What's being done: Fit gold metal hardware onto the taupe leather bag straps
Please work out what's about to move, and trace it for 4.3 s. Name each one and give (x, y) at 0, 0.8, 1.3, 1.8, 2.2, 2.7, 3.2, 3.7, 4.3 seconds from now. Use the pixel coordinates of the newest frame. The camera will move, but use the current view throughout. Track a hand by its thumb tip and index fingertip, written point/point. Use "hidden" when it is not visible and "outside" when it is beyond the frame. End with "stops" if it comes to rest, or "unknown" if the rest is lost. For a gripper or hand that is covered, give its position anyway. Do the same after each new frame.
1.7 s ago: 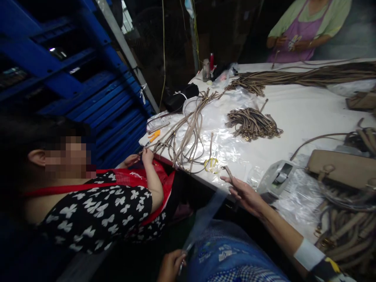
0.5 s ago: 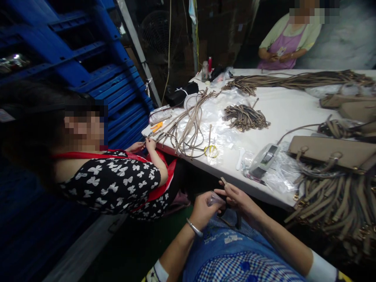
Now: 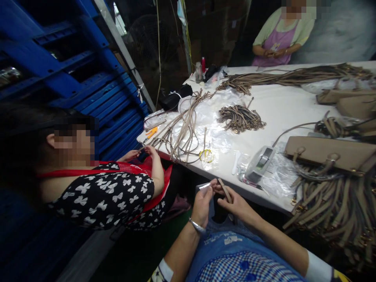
taupe leather strap with gold hardware: (225, 190) (230, 157) (247, 141) (260, 144) (261, 138) (244, 145) (240, 144) (236, 152) (229, 157)
clear plastic sleeve: (204, 189) (221, 166) (246, 117) hidden hidden hidden hidden hidden hidden
clear plastic sleeve: hidden hidden (215, 144) (223, 146) (226, 150) (226, 148) (214, 163) (216, 158) (218, 152)
left hand: (212, 186)/(216, 182) (219, 156)/(221, 156) (200, 139)/(197, 139) (218, 146)/(216, 148) (219, 148)/(218, 150) (225, 146)/(230, 143) (218, 160)/(215, 160) (218, 152)/(218, 152) (217, 146)/(213, 146)
right hand: (216, 200)/(215, 189) (223, 160)/(225, 168) (242, 110)/(242, 112) (254, 116)/(252, 121) (257, 119)/(250, 122) (242, 138)/(234, 146) (229, 147)/(225, 147) (236, 147)/(226, 156) (228, 152)/(225, 162)

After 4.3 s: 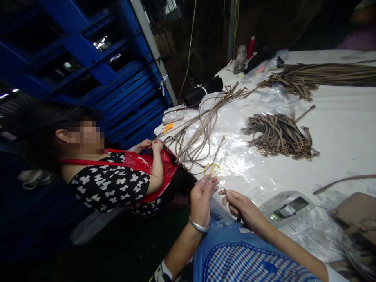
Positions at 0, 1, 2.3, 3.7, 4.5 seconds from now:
taupe leather strap with gold hardware: (226, 197) (234, 197) (232, 196) (211, 191) (213, 188)
clear plastic sleeve: (214, 186) (217, 188) (221, 189) (197, 180) (203, 181)
left hand: (212, 181)/(211, 175) (217, 182)/(216, 186) (230, 191)/(229, 190) (205, 182)/(205, 179) (217, 191)/(217, 188)
right hand: (226, 192)/(220, 200) (234, 196)/(229, 192) (230, 193)/(227, 180) (216, 200)/(209, 192) (221, 195)/(219, 182)

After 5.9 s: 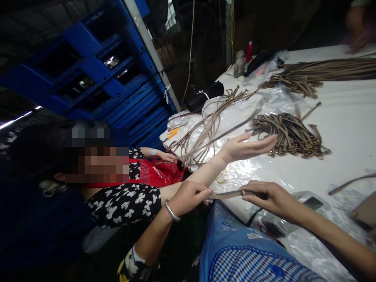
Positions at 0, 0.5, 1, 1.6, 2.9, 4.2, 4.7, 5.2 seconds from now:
taupe leather strap with gold hardware: (228, 195) (243, 206) (250, 210) (254, 217) (247, 224) (246, 218) (250, 222) (249, 220)
clear plastic sleeve: (219, 196) (234, 207) (244, 209) (247, 217) (244, 224) (243, 219) (246, 222) (247, 220)
left hand: (212, 191)/(214, 202) (232, 213)/(233, 203) (247, 213)/(247, 197) (249, 231)/(255, 231) (244, 232)/(245, 223) (253, 231)/(259, 232) (251, 233)/(245, 223) (251, 223)/(248, 225)
right hand: (244, 197)/(238, 194) (269, 215)/(261, 204) (263, 222)/(253, 203) (275, 228)/(261, 214) (258, 226)/(255, 219) (264, 226)/(253, 213) (257, 222)/(260, 221) (255, 225)/(255, 223)

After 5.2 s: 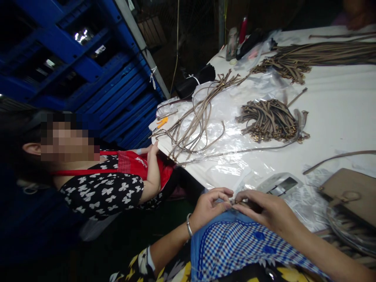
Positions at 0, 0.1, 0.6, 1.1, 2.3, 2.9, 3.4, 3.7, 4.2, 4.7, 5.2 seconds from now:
taupe leather strap with gold hardware: (233, 202) (233, 202) (232, 204) (235, 212) hidden hidden hidden (217, 188) (202, 178) (214, 175) (217, 169)
clear plastic sleeve: (231, 202) (231, 202) (230, 205) (234, 213) hidden hidden hidden (217, 188) (202, 178) (214, 175) (217, 169)
left hand: (234, 205)/(231, 206) (234, 202)/(232, 206) (228, 208)/(230, 217) (236, 217)/(240, 216) (198, 170)/(203, 165) unknown
right hand: (238, 206)/(238, 204) (237, 206)/(236, 203) (240, 205)/(233, 196) (246, 216)/(240, 217) unknown

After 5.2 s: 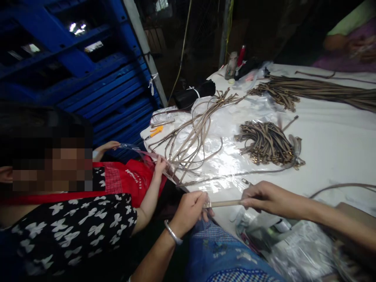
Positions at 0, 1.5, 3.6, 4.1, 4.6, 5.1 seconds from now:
taupe leather strap with gold hardware: (226, 204) (258, 203) (262, 215) (257, 226) (251, 237) (245, 249)
clear plastic sleeve: (226, 204) (256, 203) (262, 215) (257, 226) (251, 237) (245, 249)
left hand: (213, 190)/(216, 208) (252, 207)/(246, 203) unknown
right hand: (238, 203)/(246, 210) (272, 201)/(248, 188) (258, 228)/(242, 215) unknown

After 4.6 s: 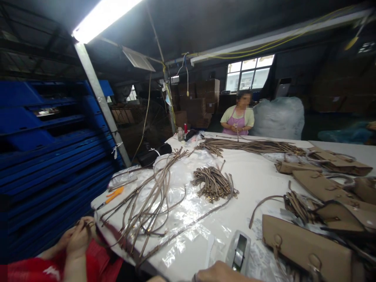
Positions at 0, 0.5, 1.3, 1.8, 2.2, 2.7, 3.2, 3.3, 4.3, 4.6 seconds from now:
taupe leather strap with gold hardware: (194, 261) (190, 277) (188, 270) (189, 247) outside outside outside outside outside outside
clear plastic sleeve: (194, 261) (190, 277) (188, 270) (189, 247) outside outside outside outside outside outside
left hand: (134, 230)/(135, 238) (187, 278)/(191, 263) (170, 258)/(176, 274) outside outside outside outside outside outside outside

